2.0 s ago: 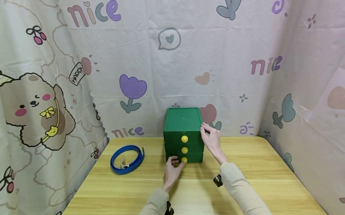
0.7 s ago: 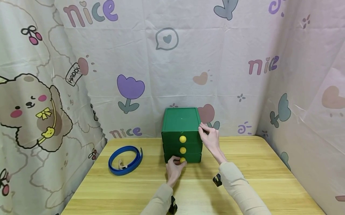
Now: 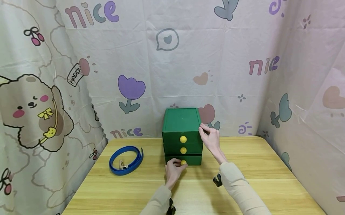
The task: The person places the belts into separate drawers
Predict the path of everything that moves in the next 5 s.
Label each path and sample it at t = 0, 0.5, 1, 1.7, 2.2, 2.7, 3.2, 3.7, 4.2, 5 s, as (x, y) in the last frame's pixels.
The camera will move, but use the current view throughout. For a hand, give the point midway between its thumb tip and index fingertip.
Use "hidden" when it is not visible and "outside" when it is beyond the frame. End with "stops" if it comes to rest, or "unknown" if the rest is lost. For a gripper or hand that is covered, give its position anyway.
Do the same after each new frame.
green drawer with yellow knob: (183, 160) (184, 161) (184, 163) (184, 164) (184, 166) (184, 166) (184, 168) (184, 169) (184, 170) (184, 172)
left hand: (182, 166) (182, 168) (182, 170) (182, 173) (182, 175) (182, 177) (182, 179) (182, 181) (182, 184) (182, 187)

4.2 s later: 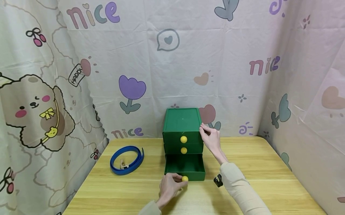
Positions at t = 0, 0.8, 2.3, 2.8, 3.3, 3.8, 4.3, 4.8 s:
left hand: (183, 183) (183, 187) (183, 191) (182, 191) (173, 177) (154, 163) (141, 160) (142, 161)

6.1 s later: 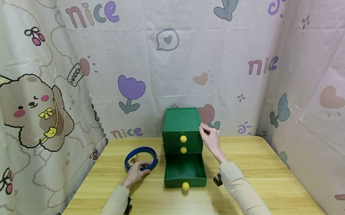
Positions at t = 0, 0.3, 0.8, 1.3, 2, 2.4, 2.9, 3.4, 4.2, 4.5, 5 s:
coiled blue belt: (141, 159) (142, 159) (142, 158) (143, 157) (145, 154) (147, 157) (153, 161) (164, 165) (174, 167) stops
left hand: (147, 169) (147, 169) (145, 167) (144, 164) (146, 163) (146, 166) (153, 171) (162, 176) (173, 178) (175, 178) (175, 176)

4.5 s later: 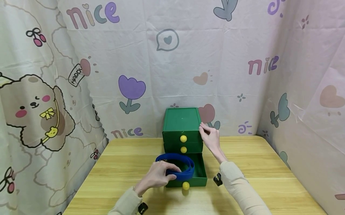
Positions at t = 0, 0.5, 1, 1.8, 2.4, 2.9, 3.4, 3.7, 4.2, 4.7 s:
coiled blue belt: (175, 167) (176, 166) (182, 166) stops
left hand: (175, 178) (175, 176) (182, 176) (187, 174) (186, 173) (185, 173) (184, 172) (183, 173) (184, 176) (183, 178)

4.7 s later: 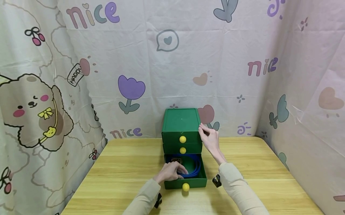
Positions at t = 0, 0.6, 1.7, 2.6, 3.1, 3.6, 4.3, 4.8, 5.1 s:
green drawer with yellow knob: (185, 176) (185, 176) (185, 176) (186, 176) (185, 175) (185, 175) (184, 172) (183, 169) (183, 168)
left hand: (182, 179) (183, 178) (181, 181) (185, 191) (186, 190) (185, 188) (184, 183) (182, 177) (182, 175)

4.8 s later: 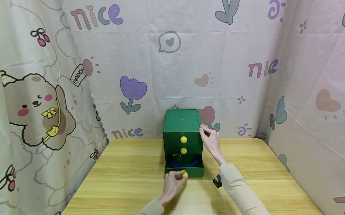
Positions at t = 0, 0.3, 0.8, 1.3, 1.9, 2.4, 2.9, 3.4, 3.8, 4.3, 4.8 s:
green drawer with yellow knob: (184, 169) (184, 168) (184, 166) (184, 164) (184, 162) (183, 161) stops
left hand: (183, 177) (183, 175) (183, 173) (182, 170) (182, 167) (182, 166) (182, 164) stops

